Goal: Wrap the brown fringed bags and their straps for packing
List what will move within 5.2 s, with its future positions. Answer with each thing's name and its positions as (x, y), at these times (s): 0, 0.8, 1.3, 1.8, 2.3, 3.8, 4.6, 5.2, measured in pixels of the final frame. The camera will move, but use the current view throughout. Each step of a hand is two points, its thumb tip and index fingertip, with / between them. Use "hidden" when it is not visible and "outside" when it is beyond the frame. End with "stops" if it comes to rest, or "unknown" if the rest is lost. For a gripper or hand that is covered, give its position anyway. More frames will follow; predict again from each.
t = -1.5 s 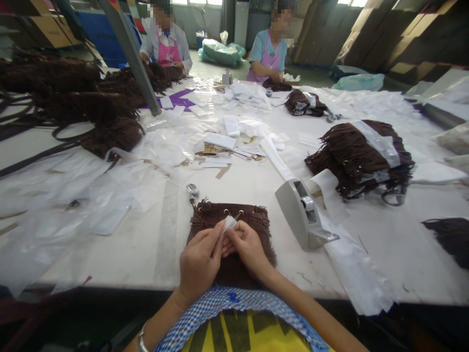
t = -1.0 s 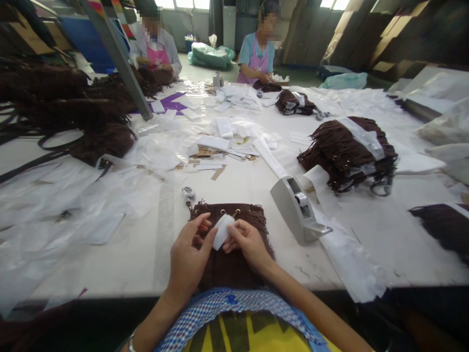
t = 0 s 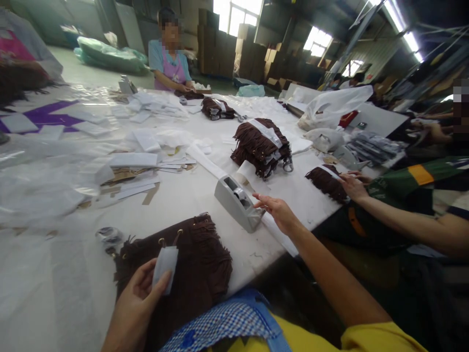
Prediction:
small white tassel wrapper: (166, 269) (167, 267) (167, 268) (166, 269) (167, 267) (168, 269) (177, 266) (173, 264)
left hand: (171, 269)/(161, 258) (171, 270)/(163, 259) (167, 274)/(164, 260) (160, 273)/(165, 261) (169, 269)/(166, 260) (173, 272)/(162, 265) (173, 282)/(166, 269) (166, 280)/(165, 265)
right hand: (258, 197)/(254, 207) (246, 232)/(245, 236) (158, 262)/(175, 270) (166, 262)/(175, 273) (175, 256)/(171, 259) (261, 219)/(263, 226) (165, 276)/(182, 284) (177, 272)/(179, 285)

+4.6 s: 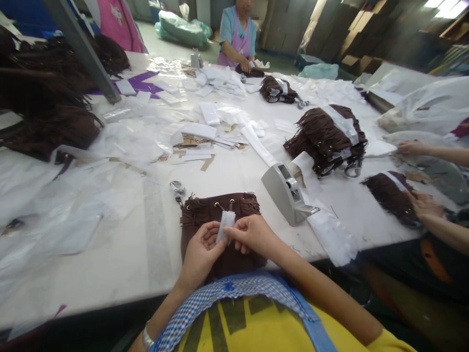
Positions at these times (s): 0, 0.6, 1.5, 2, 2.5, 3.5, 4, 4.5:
brown fringed bag: (223, 238) (223, 238) (229, 235) (229, 228) (223, 222) (224, 225) (225, 234) (226, 239)
small white tassel wrapper: (226, 228) (224, 225) (222, 219) (221, 215) stops
left hand: (229, 238)/(221, 226) (226, 234)/(221, 223) (220, 226)/(217, 219) (213, 222)/(217, 210) unknown
right hand: (223, 231)/(234, 243) (232, 232)/(232, 242) (248, 207)/(244, 207) (242, 211)/(241, 206) (237, 214)/(242, 213) (233, 202)/(227, 187) (244, 235)/(236, 217) (254, 273)/(248, 253)

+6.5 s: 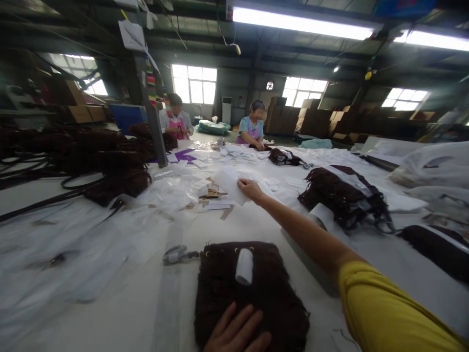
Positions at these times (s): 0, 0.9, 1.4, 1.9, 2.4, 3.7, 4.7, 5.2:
brown fringed bag: (248, 296) (257, 299) (250, 284) (241, 281) (239, 274) (240, 286) (230, 279) (233, 276)
flat white padded card: (229, 181) outside (251, 351) (263, 346) (282, 326) (265, 242) (270, 245) (270, 245)
left hand: (260, 350)/(270, 338) (249, 331)/(274, 326) (251, 344)/(272, 329) (263, 349)/(269, 321) (265, 339)/(274, 309) (246, 287)/(253, 270) (205, 305)/(186, 291) (200, 298)/(191, 288)
right hand: (237, 182)/(233, 183) outside outside/(257, 350) outside/(271, 349) (289, 297)/(284, 281) (290, 255)/(285, 242) (275, 303)/(276, 290) (278, 290)/(280, 283)

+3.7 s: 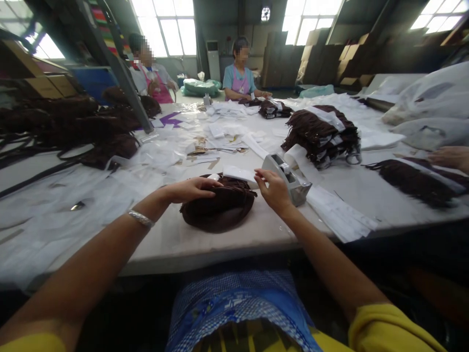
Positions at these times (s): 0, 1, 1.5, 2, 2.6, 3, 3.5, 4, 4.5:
left hand: (216, 196)/(225, 190) (193, 215)/(178, 209) (189, 212)/(182, 208) (202, 222)/(194, 195) (212, 236)/(226, 222) (194, 225)/(199, 212) (189, 219)/(195, 209) (183, 224)/(193, 214) (223, 228)/(228, 210)
right hand: (256, 178)/(254, 171) (242, 208)/(246, 204) (250, 205)/(252, 202) (250, 210)/(253, 203) (254, 213)/(246, 200) (237, 223)/(227, 213) (230, 215)/(222, 210) (230, 216)/(221, 215) (250, 189)/(239, 182)

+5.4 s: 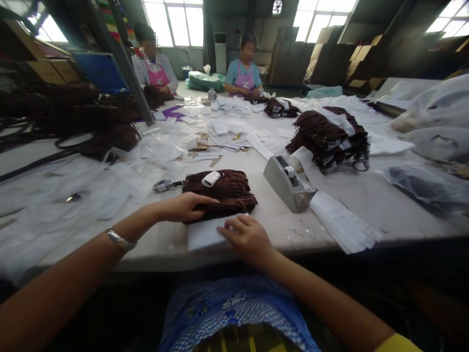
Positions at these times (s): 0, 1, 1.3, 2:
flat white padded card: (213, 233) (234, 223) (239, 220) (239, 220)
left hand: (203, 213)/(221, 204) (211, 233)/(225, 219) (213, 229)/(226, 218) (215, 225)/(223, 212)
right hand: (227, 233)/(218, 228) (245, 230)/(230, 220) (255, 207)/(251, 196) (245, 200)/(248, 195)

